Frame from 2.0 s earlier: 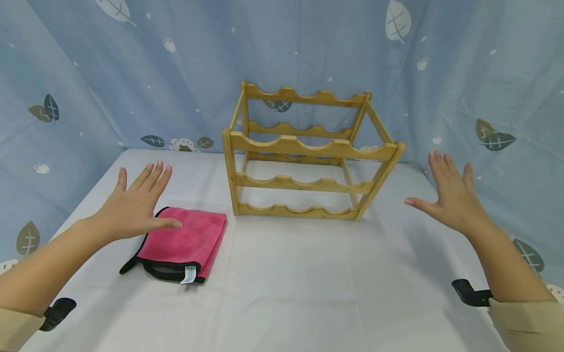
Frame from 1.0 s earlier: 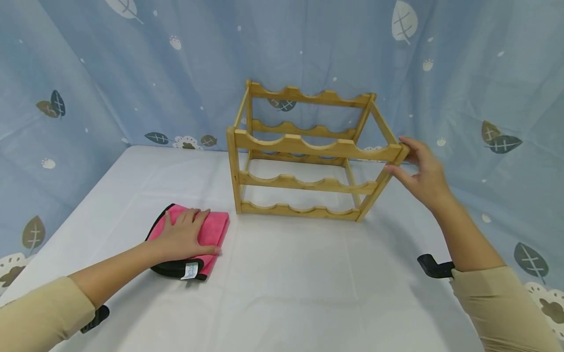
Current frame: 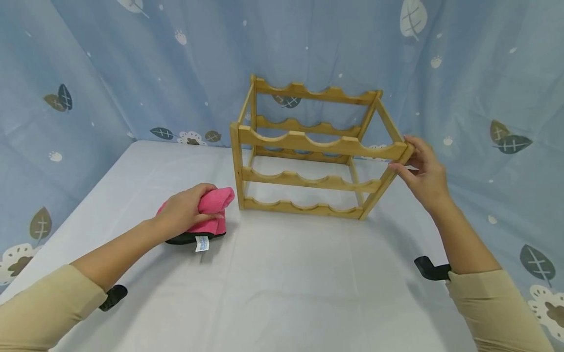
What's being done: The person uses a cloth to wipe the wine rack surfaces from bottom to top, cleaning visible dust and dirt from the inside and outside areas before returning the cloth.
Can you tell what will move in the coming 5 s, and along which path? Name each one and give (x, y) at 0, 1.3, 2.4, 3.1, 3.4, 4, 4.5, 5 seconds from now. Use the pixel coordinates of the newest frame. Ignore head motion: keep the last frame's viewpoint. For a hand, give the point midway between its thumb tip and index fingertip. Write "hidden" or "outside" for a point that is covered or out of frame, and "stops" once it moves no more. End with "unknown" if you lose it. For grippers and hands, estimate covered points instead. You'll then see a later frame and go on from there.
pink cloth with black trim: (197, 216) (214, 159) (215, 191) (215, 208) (216, 216) (228, 221) (272, 206) (330, 177)
left hand: (213, 204) (221, 146) (227, 182) (230, 202) (232, 212) (252, 220) (298, 204) (370, 171)

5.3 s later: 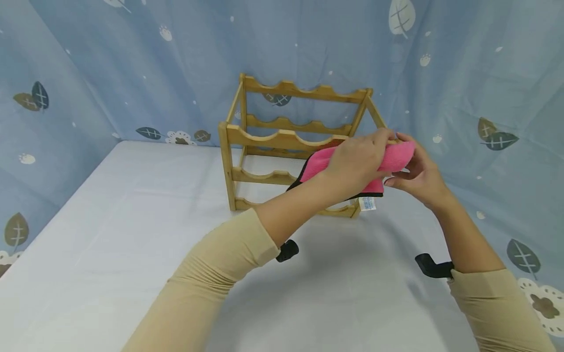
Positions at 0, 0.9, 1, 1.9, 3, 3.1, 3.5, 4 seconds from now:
pink cloth with black trim: (354, 171) (355, 186) (355, 186) (364, 192) (360, 236) (360, 236) (356, 237) (365, 204)
left hand: (390, 156) (389, 174) (388, 174) (387, 174) (363, 213) (363, 213) (366, 214) (372, 179)

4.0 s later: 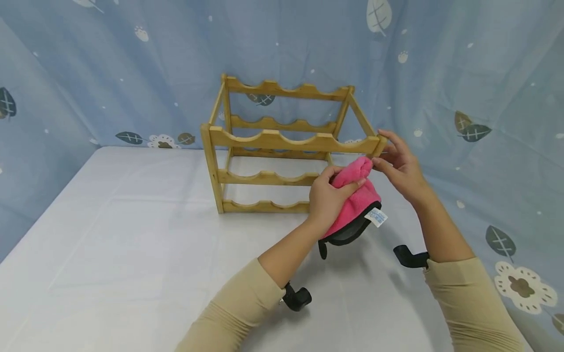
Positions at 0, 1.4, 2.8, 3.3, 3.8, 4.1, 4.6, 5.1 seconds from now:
pink cloth with black trim: (351, 200) (341, 184) (275, 181) (231, 182) (224, 181) (253, 190) (299, 203) (325, 218)
left hand: (357, 176) (341, 155) (268, 151) (219, 150) (209, 151) (239, 159) (296, 177) (329, 191)

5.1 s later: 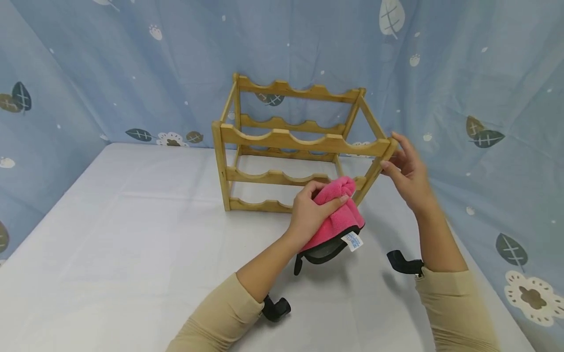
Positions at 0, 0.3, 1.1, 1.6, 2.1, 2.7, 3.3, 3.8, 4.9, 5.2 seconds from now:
pink cloth with black trim: (333, 220) (331, 223) (347, 220) (335, 217) (323, 215) (295, 213) (264, 211) (239, 210) (245, 216) (267, 220)
left hand: (338, 192) (339, 196) (356, 195) (341, 194) (326, 191) (300, 188) (266, 185) (236, 182) (241, 188) (271, 193)

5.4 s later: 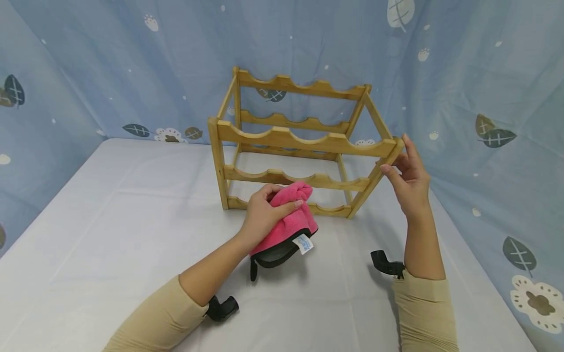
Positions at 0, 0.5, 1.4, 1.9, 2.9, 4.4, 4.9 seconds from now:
pink cloth with black trim: (285, 224) (316, 234) (328, 237) (322, 240) (282, 237) (211, 233) (194, 229)
left hand: (293, 198) (331, 210) (341, 216) (334, 217) (294, 214) (218, 208) (195, 206)

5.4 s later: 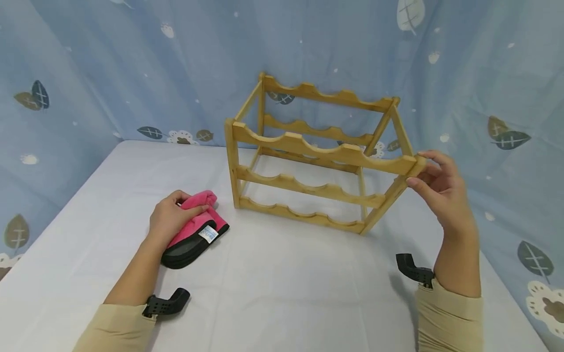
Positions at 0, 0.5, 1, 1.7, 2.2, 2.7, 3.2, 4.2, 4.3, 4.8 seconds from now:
wooden wine rack: (317, 154) (312, 162) (314, 163) (323, 165) (311, 170) (312, 170) (312, 170) (331, 180) (329, 179) (309, 170)
right hand: (415, 168) (402, 189) (406, 195) (401, 205) (380, 202) (427, 159) (418, 141) (441, 182) (437, 184) (392, 180)

